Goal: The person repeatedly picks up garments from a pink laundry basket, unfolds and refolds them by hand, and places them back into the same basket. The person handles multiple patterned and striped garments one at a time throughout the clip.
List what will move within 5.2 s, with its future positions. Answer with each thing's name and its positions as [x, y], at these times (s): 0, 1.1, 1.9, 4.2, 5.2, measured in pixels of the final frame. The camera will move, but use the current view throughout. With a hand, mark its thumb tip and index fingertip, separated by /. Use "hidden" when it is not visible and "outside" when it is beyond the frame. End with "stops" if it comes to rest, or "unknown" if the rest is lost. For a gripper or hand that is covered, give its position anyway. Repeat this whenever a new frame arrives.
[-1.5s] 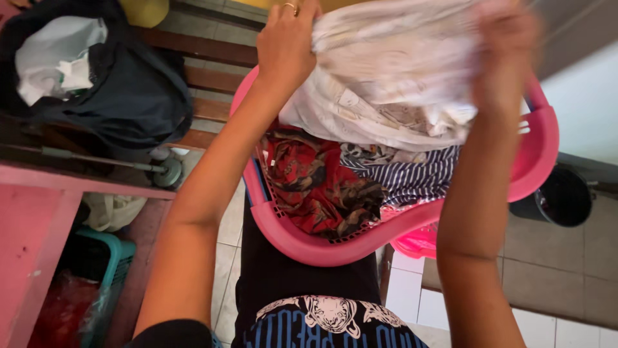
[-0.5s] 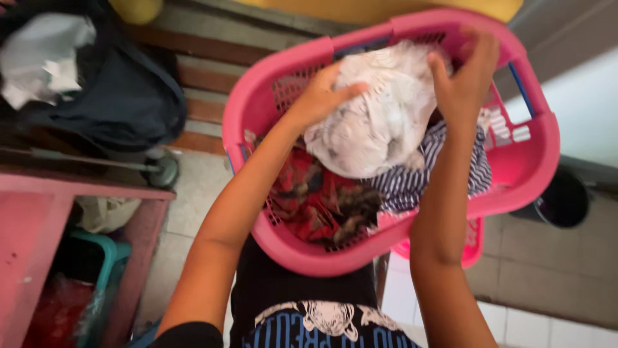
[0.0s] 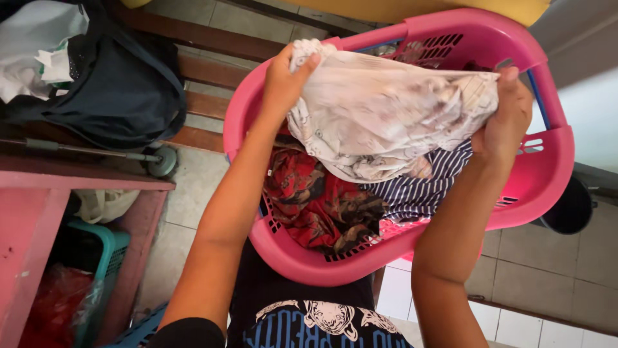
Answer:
white patterned garment: [386, 111] [376, 127] [402, 140] [431, 131] [559, 219]
left hand: [324, 62]/[310, 48] [373, 115]/[367, 85] [379, 116]/[360, 90] [397, 117]/[393, 77] [480, 238]/[506, 221]
right hand: [500, 78]/[485, 84] [447, 65]/[439, 73] [459, 75]/[451, 56] [466, 112]/[474, 87] [525, 247]/[577, 258]

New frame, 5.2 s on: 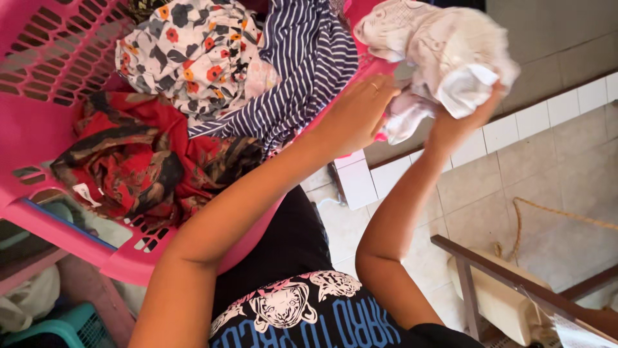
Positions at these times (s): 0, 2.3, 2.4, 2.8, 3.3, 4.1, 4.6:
white patterned garment: [444, 53] [323, 182] [323, 182] [323, 182] [323, 182] hidden hidden
white floral garment with orange and black flowers: [191, 56] outside outside outside outside [192, 21] [204, 27]
right hand: [442, 92]/[491, 75] outside outside outside outside outside outside

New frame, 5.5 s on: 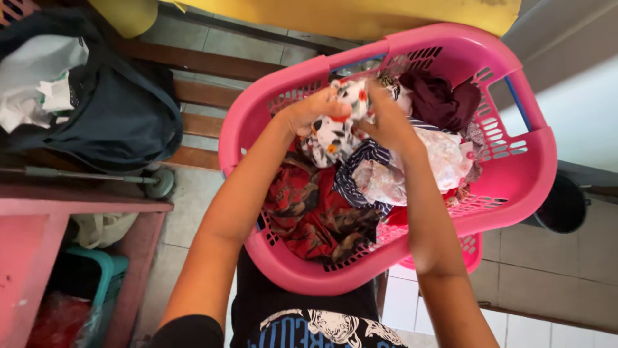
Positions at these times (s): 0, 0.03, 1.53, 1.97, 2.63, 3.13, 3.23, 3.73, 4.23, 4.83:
white floral garment with orange and black flowers: [338, 124] [341, 125] [353, 115] [352, 126] [373, 116] [348, 133] [355, 143] [400, 66] [393, 63] [416, 58]
left hand: [350, 109]/[357, 104] [353, 110]/[358, 104] [347, 104]/[353, 76] [331, 79]/[346, 66] [311, 63]/[316, 64] [355, 101]/[373, 77] [357, 102]/[376, 83] [279, 38]/[262, 20] [296, 47]/[292, 30] [315, 57]/[314, 44]
right hand: [367, 115]/[370, 88] [366, 116]/[366, 91] [386, 103]/[384, 86] [400, 89]/[407, 78] [453, 83]/[474, 64] [358, 117]/[358, 85] [358, 119]/[359, 109] [529, 47]/[592, 27] [503, 66]/[504, 49] [505, 45]/[553, 31]

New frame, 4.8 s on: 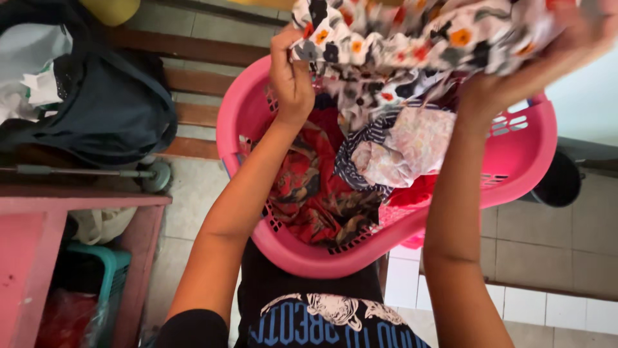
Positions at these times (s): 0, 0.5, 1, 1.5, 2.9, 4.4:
white floral garment with orange and black flowers: [406, 48] [361, 66] [378, 105] [359, 87] [335, 128] [335, 108]
left hand: [302, 51]/[301, 38] [334, 77]/[330, 53] [364, 102]/[368, 83] [330, 79]/[339, 62] [323, 84]/[339, 60] [330, 108]/[334, 72]
right hand: [495, 32]/[542, 16] [389, 72]/[382, 61] [419, 69]/[420, 56] [388, 93]/[387, 69] [348, 108]/[353, 98] [380, 79]/[373, 71]

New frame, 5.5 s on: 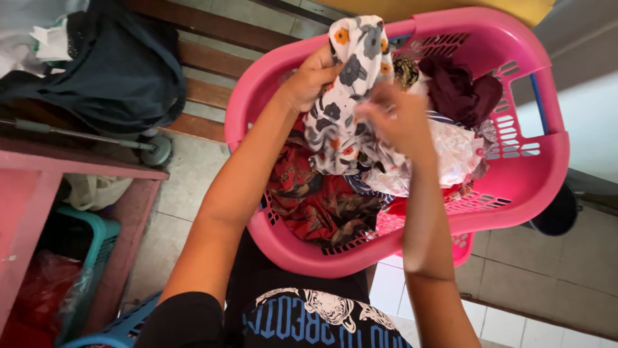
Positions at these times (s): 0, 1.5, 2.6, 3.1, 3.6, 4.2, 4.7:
white floral garment with orange and black flowers: [350, 102] [355, 104] [387, 86] [363, 68] [388, 110] [383, 111] [354, 108]
left hand: [345, 70]/[358, 56] [360, 64]/[358, 51] [338, 47]/[315, 4] [287, 35]/[276, 12] [374, 84]/[384, 67] [372, 91]/[382, 79] [354, 103]/[366, 49]
right hand: [363, 110]/[372, 107] [364, 100]/[395, 52] [431, 83]/[442, 60] [486, 72]/[493, 41] [436, 82]/[443, 61] [433, 69]/[444, 69] [382, 95]/[380, 83]

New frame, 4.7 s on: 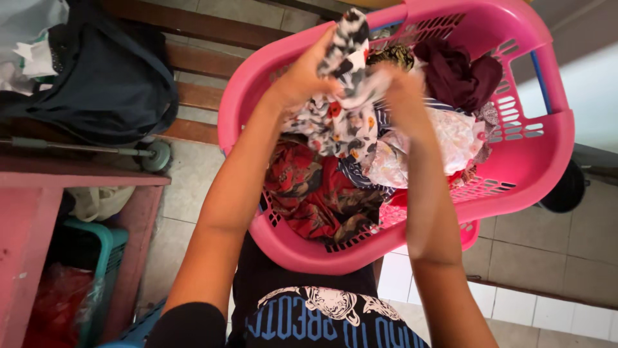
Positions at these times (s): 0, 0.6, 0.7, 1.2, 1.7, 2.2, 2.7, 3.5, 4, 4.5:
white floral garment with orange and black flowers: [343, 102] [342, 104] [364, 92] [355, 106] [345, 92] [399, 96] [381, 99] [416, 80] [402, 74] [366, 103]
left hand: [342, 97]/[351, 39] [348, 88]/[350, 37] [338, 96]/[340, 54] [350, 103]/[353, 61] [344, 61]/[359, 48] [346, 97]/[367, 72] [329, 63]/[328, 42] [303, 99]/[338, 76] [320, 31]/[323, 22] [362, 78]/[361, 27]
right hand: [371, 86]/[368, 74] [375, 85]/[370, 73] [455, 46]/[446, 41] [375, 81]/[378, 73] [360, 96]/[377, 58] [457, 56]/[476, 38] [475, 54]/[465, 64] [546, 22]/[532, 4] outside [401, 83]/[393, 61]

